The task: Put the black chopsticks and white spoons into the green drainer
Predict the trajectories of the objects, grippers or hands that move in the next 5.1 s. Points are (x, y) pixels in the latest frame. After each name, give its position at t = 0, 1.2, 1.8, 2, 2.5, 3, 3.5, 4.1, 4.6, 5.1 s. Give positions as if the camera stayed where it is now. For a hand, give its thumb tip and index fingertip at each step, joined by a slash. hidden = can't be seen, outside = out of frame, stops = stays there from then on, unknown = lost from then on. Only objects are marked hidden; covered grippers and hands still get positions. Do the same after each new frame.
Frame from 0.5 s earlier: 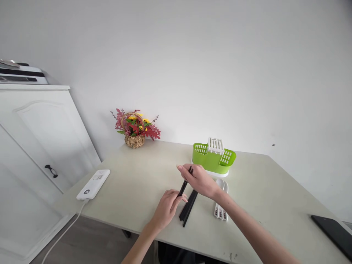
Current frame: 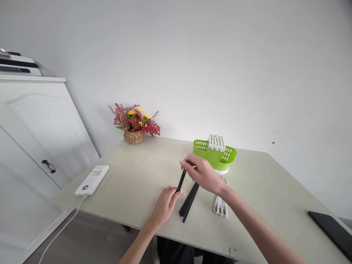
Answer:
pair of black chopsticks: (182, 178) (201, 130) (202, 138) (203, 140) (208, 140) stops
pair of black chopsticks: (188, 200) (188, 200) (188, 200) (188, 200) (188, 200) (188, 200) (192, 193) (191, 188) (185, 182) (183, 179)
left hand: (180, 190)/(187, 195) (178, 190)/(181, 196) (178, 192)/(180, 198) (178, 192)/(181, 198) (179, 191)/(182, 197) (185, 195)/(180, 202) (189, 201)/(182, 204) (185, 195)/(181, 198) (174, 187)/(176, 188) (170, 186)/(174, 189)
right hand: (181, 161)/(185, 171) (216, 109)/(214, 116) (208, 121)/(208, 126) (206, 125)/(207, 129) (206, 138)/(212, 134) (210, 138)/(212, 135) (232, 169)/(231, 169) (220, 173)/(218, 175) (211, 175)/(209, 177) (208, 173)/(206, 175)

